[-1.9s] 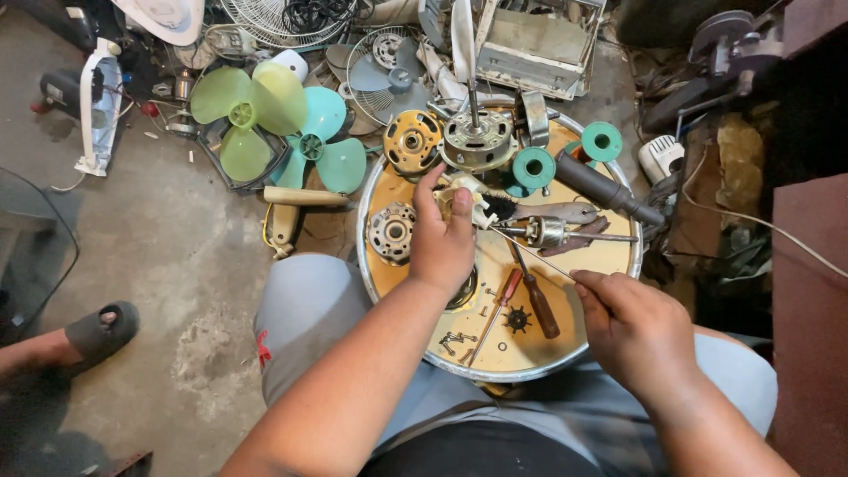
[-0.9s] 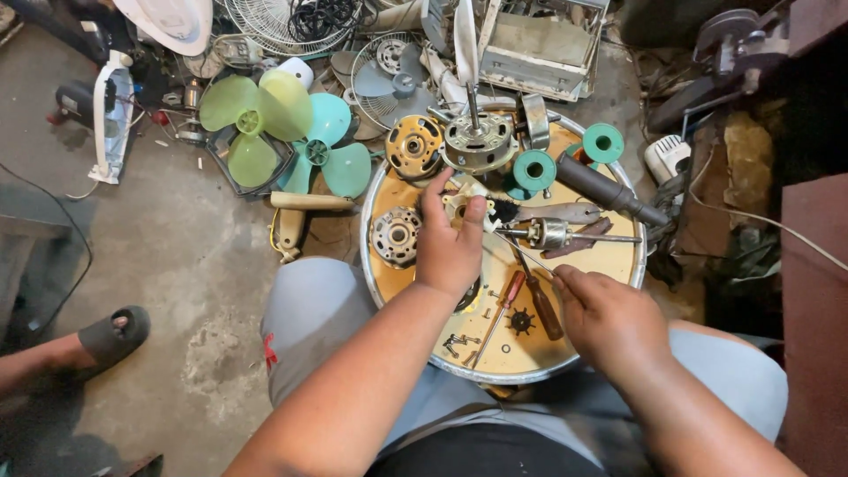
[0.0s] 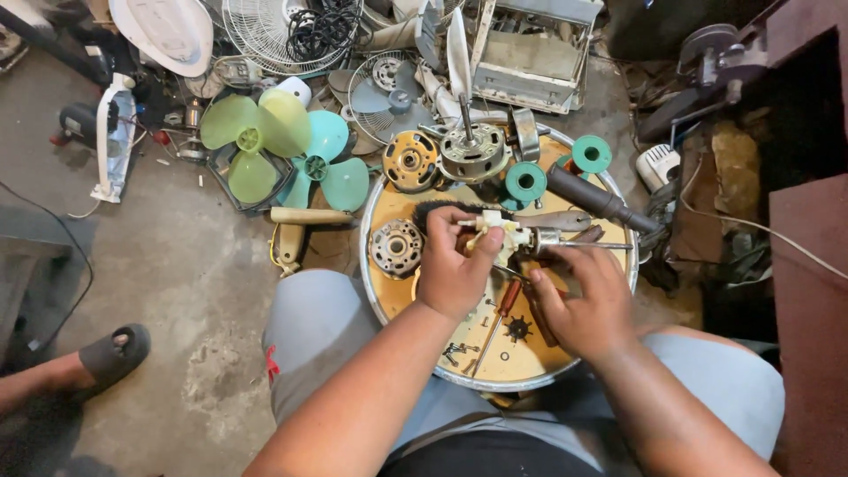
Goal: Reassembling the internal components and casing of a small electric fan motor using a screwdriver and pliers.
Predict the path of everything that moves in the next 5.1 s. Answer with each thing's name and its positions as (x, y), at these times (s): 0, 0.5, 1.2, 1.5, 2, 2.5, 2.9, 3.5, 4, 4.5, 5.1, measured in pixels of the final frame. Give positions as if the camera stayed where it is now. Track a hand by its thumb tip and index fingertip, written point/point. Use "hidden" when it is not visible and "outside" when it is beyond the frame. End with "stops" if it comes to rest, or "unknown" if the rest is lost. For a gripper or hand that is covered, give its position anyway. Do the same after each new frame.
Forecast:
white plastic gearbox: (497, 236) (524, 258) (520, 257) (523, 258) (519, 264) (521, 268) (532, 269) (527, 267) (515, 260) (508, 260) (496, 263)
left hand: (501, 234)/(466, 221) (503, 240)/(505, 230) (495, 232)/(478, 262) (498, 245)/(492, 247) (495, 236)/(480, 262) (500, 242)/(492, 258) (505, 257)/(498, 259) (496, 255)/(494, 265) (494, 239)/(491, 252) (480, 235)/(483, 254) (451, 228)/(461, 268)
right hand: (536, 272)/(548, 249) (544, 259)/(536, 250) (544, 267)/(529, 241) (546, 264)/(530, 240) (541, 277)/(538, 261) (545, 276)/(549, 256) (556, 273)/(548, 259) (552, 277)/(550, 265) (527, 286)/(528, 275) (535, 274)/(535, 254) (525, 281)/(535, 252)

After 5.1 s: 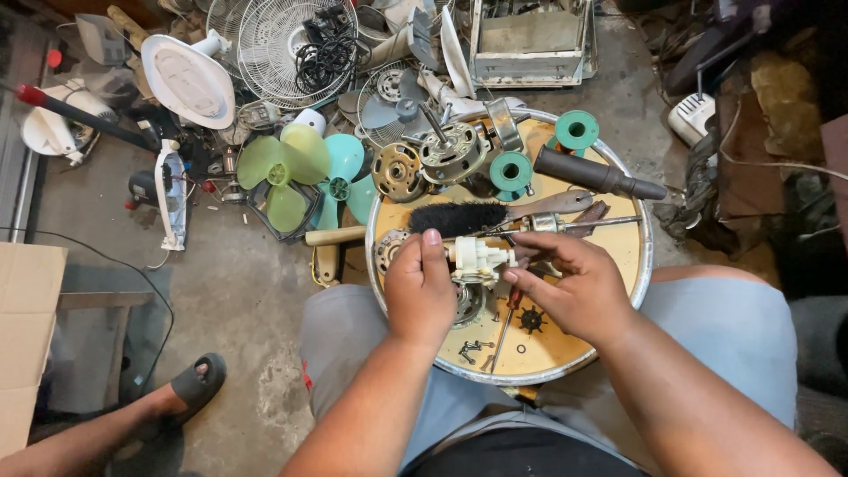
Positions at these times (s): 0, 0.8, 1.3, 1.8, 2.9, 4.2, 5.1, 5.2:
white plastic gearbox: (477, 260) (487, 259) (491, 259) (494, 254) (508, 249) (468, 234) stops
left hand: (424, 233)/(444, 270) (441, 229)/(464, 261) (445, 232)/(456, 269) (451, 235)/(470, 267) (470, 247)/(465, 251) (490, 253)/(451, 206) (492, 255)/(453, 208) (495, 257)/(459, 207)
right hand: (511, 273)/(515, 243) (524, 262)/(529, 241) (521, 254)/(525, 235) (523, 245)/(529, 229) (532, 242)/(539, 225) (567, 259)/(566, 246) (491, 292)/(500, 292) (492, 289)/(501, 286)

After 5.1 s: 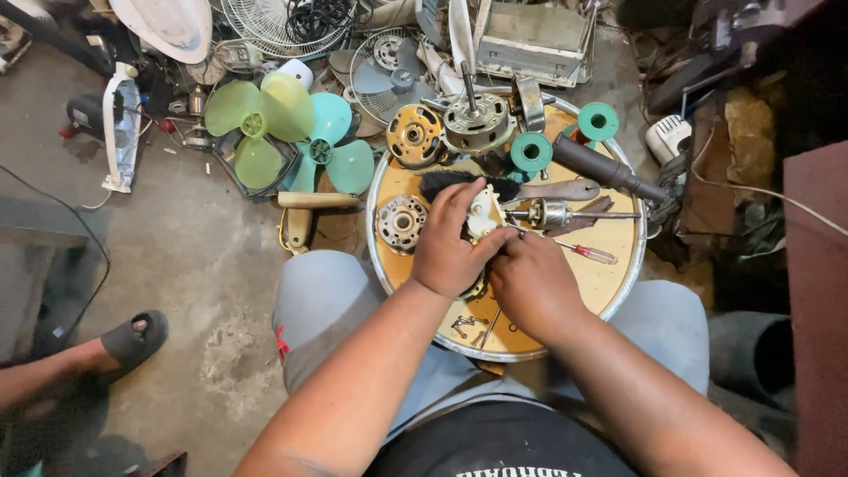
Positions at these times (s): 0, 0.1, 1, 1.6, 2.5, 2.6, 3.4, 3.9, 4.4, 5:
white plastic gearbox: (484, 215) (487, 213) (501, 225) (505, 227) (503, 228) (503, 228) (507, 234) (508, 234) (504, 229) (496, 227)
screwdriver with clear and red handle: (572, 248) (572, 248) hidden hidden hidden hidden hidden hidden (565, 244) (593, 237)
left hand: (509, 233)/(478, 180) (510, 235)/(483, 180) (498, 247)/(499, 196) (502, 252)/(502, 199) (498, 254)/(502, 199) (501, 256)/(502, 201) (499, 259)/(503, 206) (498, 259)/(502, 208) (505, 255)/(498, 201) (512, 246)/(490, 204)
right hand: (493, 271)/(501, 272) (494, 269)/(502, 267) (521, 219)/(518, 204) (519, 211)/(518, 200) (520, 214)/(517, 200) (519, 218)/(521, 203) (522, 220)/(530, 214) (522, 221)/(529, 215) (574, 248)/(572, 233) (609, 245)/(608, 237)

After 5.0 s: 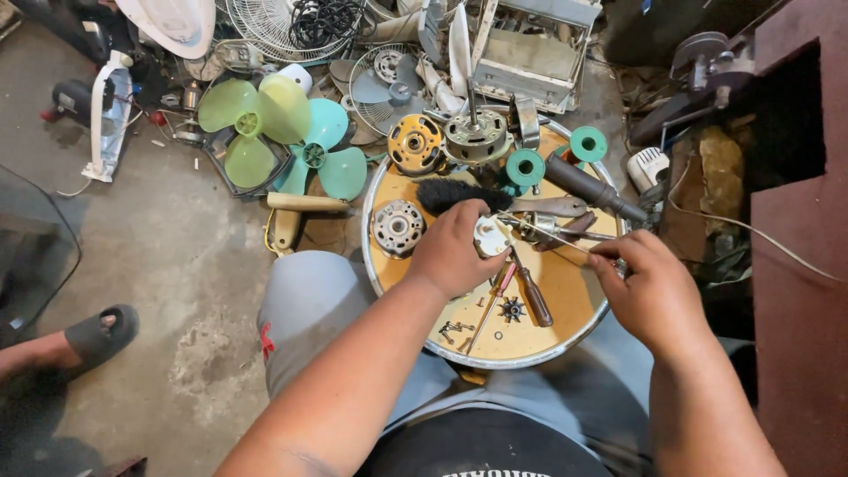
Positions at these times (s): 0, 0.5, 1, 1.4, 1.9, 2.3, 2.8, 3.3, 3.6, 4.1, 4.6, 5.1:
screwdriver with clear and red handle: (583, 249) (612, 212) (588, 211) (587, 208) (571, 193) (568, 194) (563, 189) (555, 188) (555, 190) (554, 192) (550, 187) (546, 192)
right hand: (596, 259)/(596, 251) (648, 214)/(691, 183) (610, 204)/(654, 159) (608, 198)/(655, 153) (594, 178)/(625, 132) (587, 174)/(608, 146) (599, 181)/(614, 136) (580, 178)/(592, 141) (571, 172)/(592, 149) (567, 174)/(596, 165) (574, 184)/(576, 154) (564, 189)/(562, 160)

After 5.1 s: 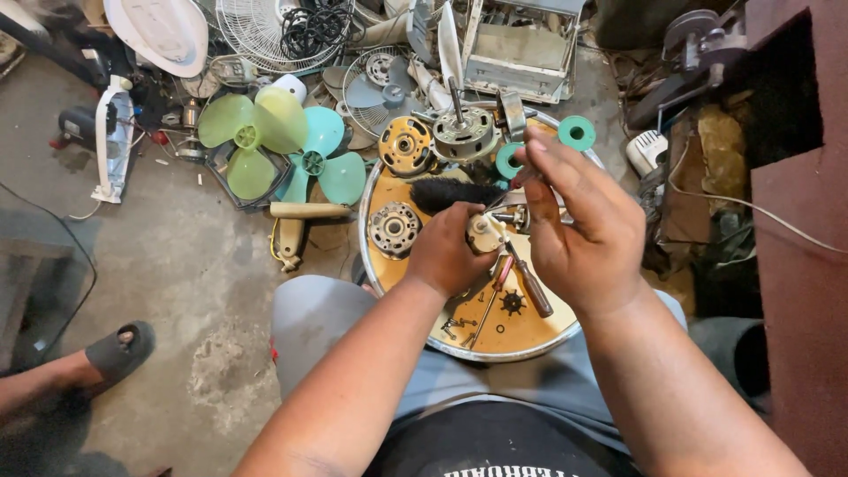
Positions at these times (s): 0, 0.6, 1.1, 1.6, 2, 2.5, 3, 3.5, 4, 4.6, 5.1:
white plastic gearbox: (485, 233) (484, 234) (483, 234) (484, 234) (484, 234) (487, 233) (482, 226) (482, 224) (484, 230) (504, 255) (499, 254)
screwdriver with clear and red handle: (518, 183) (524, 188) (526, 181) (514, 189) (529, 185) (613, 205) (558, 238) stops
left hand: (497, 252)/(481, 212) (496, 252)/(479, 212) (497, 251)/(479, 212) (499, 252)/(481, 212) (498, 253)/(480, 212) (498, 251)/(483, 210) (495, 240)/(483, 195) (498, 242)/(476, 195) (503, 245)/(481, 197) (499, 278)/(499, 227) (499, 151)/(432, 66)
right hand: (536, 179)/(530, 151) (536, 179)/(546, 165) (542, 165)/(571, 159) (531, 176)/(546, 172) (547, 165)/(567, 161) (691, 191)/(702, 199) (559, 247)/(572, 239) (512, 282)/(510, 274) (539, 275)/(532, 252) (513, 310)/(514, 294) (519, 302)/(525, 289)

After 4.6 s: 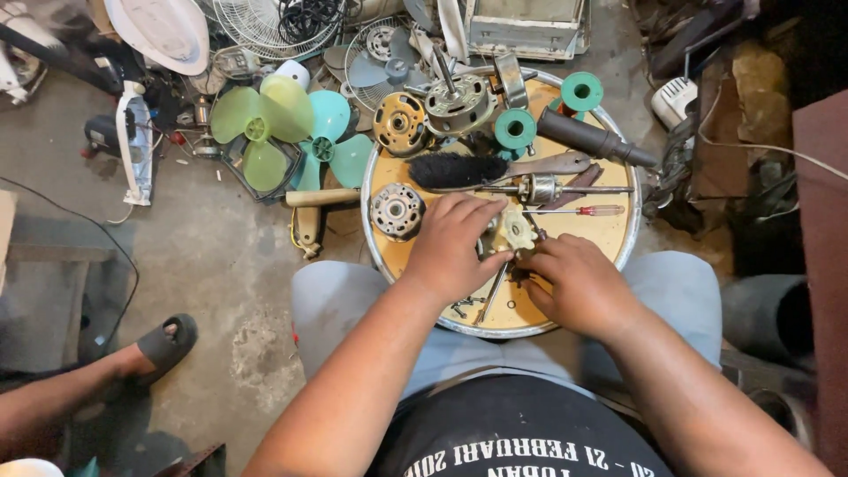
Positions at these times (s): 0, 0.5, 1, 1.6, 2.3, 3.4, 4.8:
black star-shaped plastic piece: (521, 274) (527, 268) (533, 263) (537, 259) (523, 255) (543, 249) (537, 239)
metal motor casing with rotor and shaft: (458, 105) (458, 105) (470, 108) (411, 150) (422, 204) (461, 219) (470, 229)
left hand: (507, 255)/(503, 202) (497, 121)/(417, 38) (495, 142)/(447, 51) (408, 147)/(358, 126) (386, 195)/(399, 184) (489, 236)/(451, 192) (500, 253)/(454, 197)
right hand: (525, 287)/(525, 270) (530, 279)/(535, 265) (535, 272)/(538, 263) (539, 267)/(542, 256) (532, 263)/(534, 251) (548, 258)/(551, 245) (540, 248)/(546, 228)

